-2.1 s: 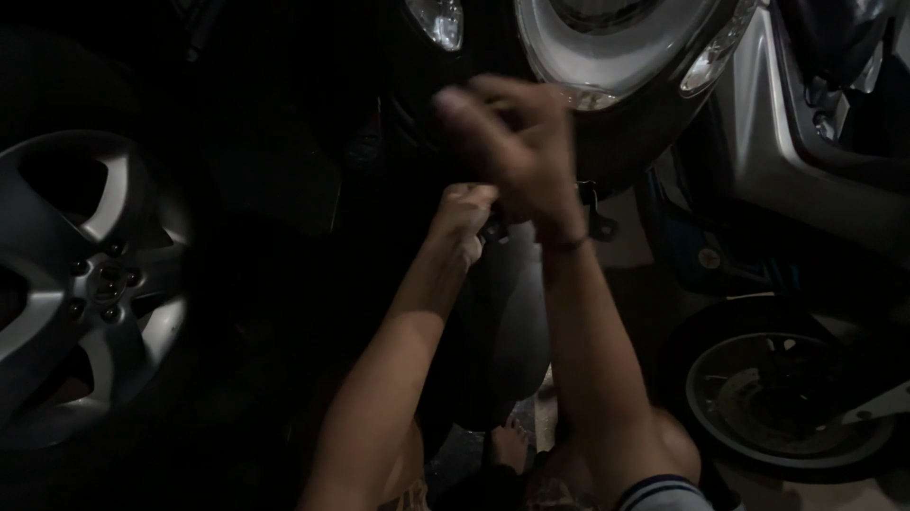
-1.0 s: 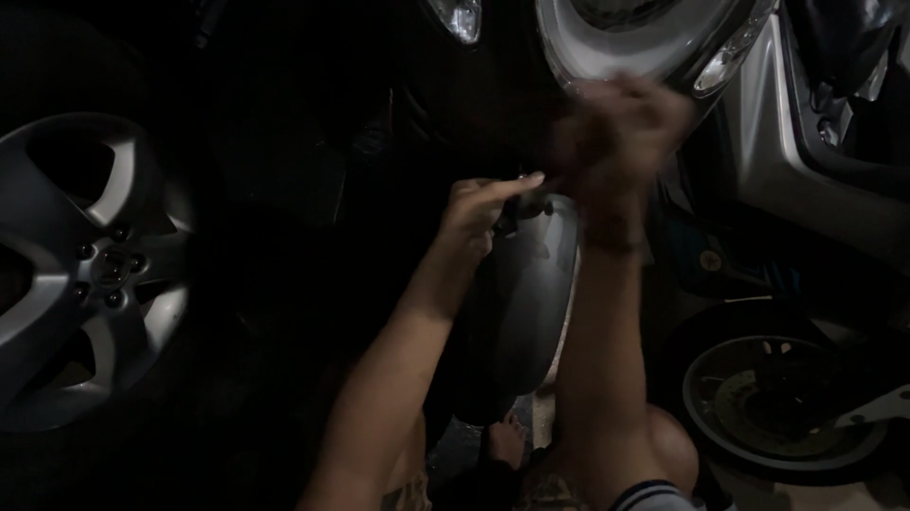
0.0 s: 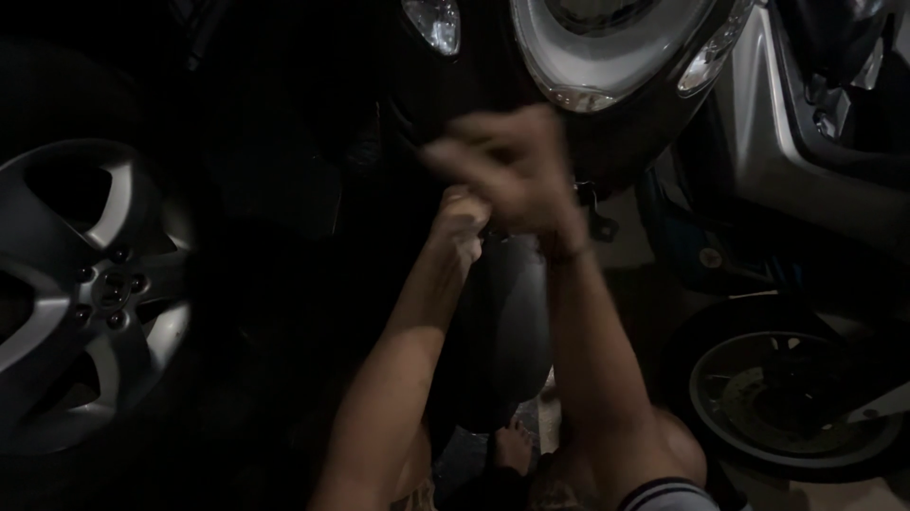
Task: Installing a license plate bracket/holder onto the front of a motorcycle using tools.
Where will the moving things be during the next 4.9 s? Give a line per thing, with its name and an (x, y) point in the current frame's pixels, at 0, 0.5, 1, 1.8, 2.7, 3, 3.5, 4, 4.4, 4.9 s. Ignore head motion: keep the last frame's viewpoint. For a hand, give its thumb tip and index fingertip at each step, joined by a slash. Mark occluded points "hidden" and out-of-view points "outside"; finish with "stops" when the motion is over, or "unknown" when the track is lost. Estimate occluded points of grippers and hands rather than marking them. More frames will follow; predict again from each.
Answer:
ratchet socket wrench: (492, 168) (564, 179) (558, 185) (558, 173) (532, 170) (536, 170) (542, 176) (576, 185) (456, 172) (580, 178)
left hand: (512, 191)/(507, 194) (513, 183)/(522, 194) (514, 184)/(510, 190) (517, 189)/(515, 201) (467, 211)/(497, 196) (500, 186)/(504, 199) (518, 200)/(507, 211) (507, 181)/(506, 187) (472, 176)/(486, 171) (483, 182)/(494, 187)
right hand: (446, 152)/(455, 135) (622, 82)/(624, 130) (547, 114)/(537, 146) (579, 94)/(587, 140) (517, 110)/(521, 150) (502, 119)/(499, 143) (535, 107)/(530, 140) (657, 109)/(650, 148) (433, 157)/(447, 164) (658, 98)/(653, 144)

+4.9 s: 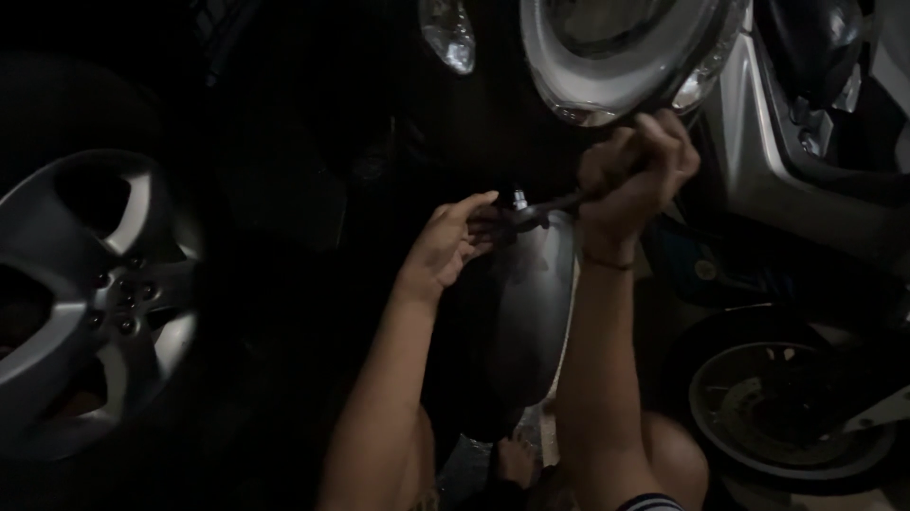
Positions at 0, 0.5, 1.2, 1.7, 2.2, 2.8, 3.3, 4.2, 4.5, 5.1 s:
ratchet socket wrench: (580, 197) (530, 176) (569, 201) (570, 195) (558, 194) (577, 187) (543, 190) (536, 196) (518, 196) (600, 203)
left hand: (486, 200)/(497, 206) (517, 203)/(521, 227) (515, 202)/(515, 211) (512, 204)/(518, 210) (514, 202)/(517, 217) (517, 209)/(525, 218) (500, 227)/(522, 209) (512, 239)/(516, 231) (486, 222)/(511, 218) (516, 202)/(522, 216)
right hand: (654, 122)/(650, 165) (501, 117)/(506, 153) (626, 127)/(621, 165) (628, 100)/(613, 133) (571, 129)/(551, 128) (601, 105)/(587, 135) (506, 153)/(502, 146) (513, 150)/(513, 139) (490, 168)/(488, 165) (700, 137)/(675, 165)

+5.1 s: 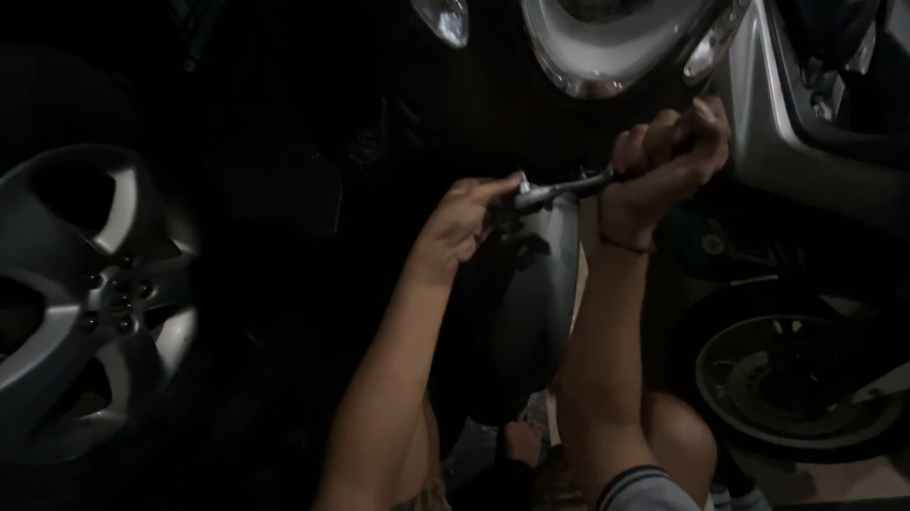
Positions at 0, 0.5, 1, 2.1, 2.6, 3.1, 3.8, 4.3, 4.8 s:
ratchet socket wrench: (604, 176) (501, 161) (602, 176) (605, 172) (653, 188) (723, 258) (633, 391) outside hidden
left hand: (516, 175)/(521, 190) (502, 199)/(521, 174) (521, 174)/(512, 191) (514, 182)/(522, 195) (512, 190)/(525, 211) (475, 199)/(466, 190) (549, 366)/(566, 378) (545, 475)/(525, 498) unknown
right hand: (712, 106)/(684, 136) (468, 144)/(483, 150) (709, 106)/(684, 123) (685, 109)/(670, 141) (766, 110)/(733, 134) (817, 185)/(801, 225) (740, 355)/(698, 382) unknown

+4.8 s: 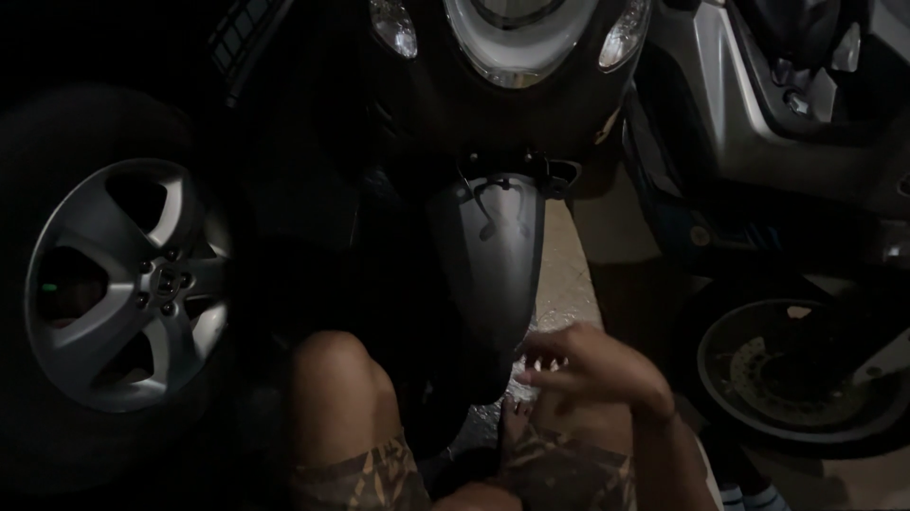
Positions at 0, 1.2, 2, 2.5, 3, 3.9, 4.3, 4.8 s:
right hand: (522, 375)/(519, 362) (397, 164)/(397, 167) (535, 93)/(508, 153) (499, 125)/(516, 152) (506, 123)/(517, 149) (508, 133)/(509, 151) (513, 138)/(513, 156) (520, 135)/(522, 159)

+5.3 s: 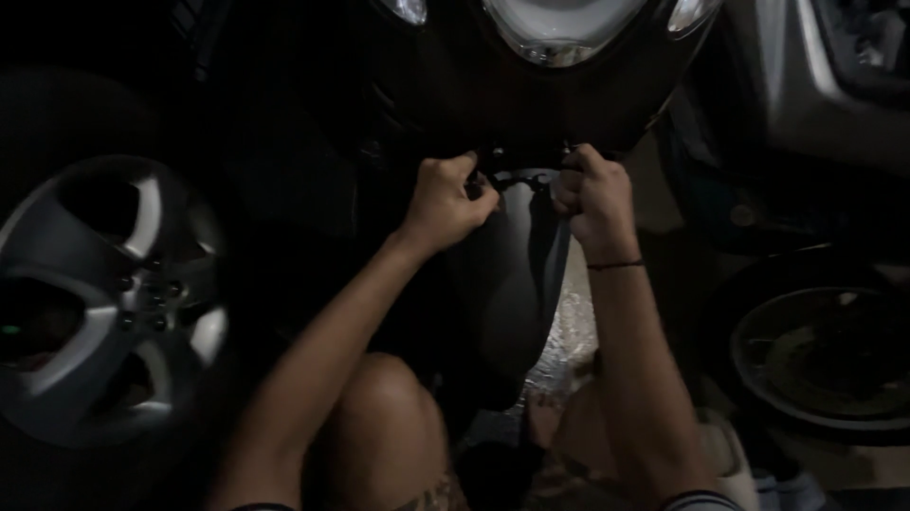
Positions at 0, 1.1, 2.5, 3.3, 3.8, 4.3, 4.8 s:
ratchet socket wrench: hidden hidden hidden (557, 204) (537, 203) (541, 189) (536, 182)
left hand: (490, 183)/(476, 195) (448, 173)/(451, 166) (460, 186)/(464, 198) (434, 183)/(448, 182) (450, 188)/(459, 179) (466, 195)/(470, 183) (463, 186)/(475, 184)
right hand: (581, 146)/(576, 173) (699, 150)/(666, 168) (564, 368)/(564, 346) (530, 212)/(536, 191) (510, 219)/(506, 197) (508, 201)/(493, 188) (533, 192)/(560, 187)

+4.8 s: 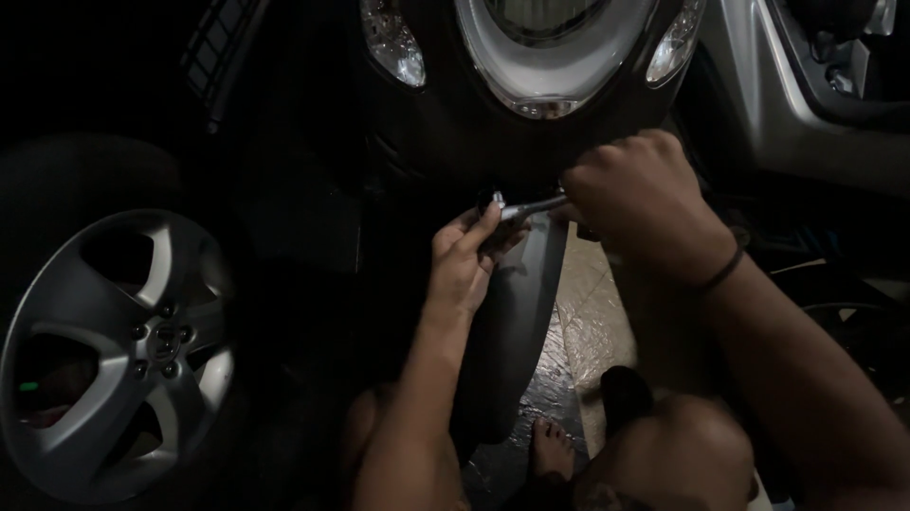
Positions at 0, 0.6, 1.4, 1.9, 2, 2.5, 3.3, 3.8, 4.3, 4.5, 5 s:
ratchet socket wrench: (572, 197) (592, 201) (576, 191) (577, 202) (574, 195) (565, 187) (577, 197) (577, 177) (569, 192) (558, 179) (571, 172)
left hand: (492, 208)/(503, 205) (489, 207)/(507, 206) (494, 209)/(506, 201) (490, 205)/(500, 201) (489, 206)/(499, 201) (484, 202)/(499, 204) (493, 195)/(500, 196) (498, 189)/(514, 201) (494, 188)/(506, 202) (491, 187)/(498, 198) (444, 239)/(418, 228)
right hand: (569, 208)/(597, 200) (577, 215)/(587, 196) (558, 206)/(588, 171) (552, 213)/(579, 187) (551, 211)/(577, 187) (529, 213)/(577, 176) (547, 212)/(579, 187) (543, 199)/(581, 167) (532, 204)/(572, 176) (524, 200)/(561, 168) (553, 192)/(585, 176)

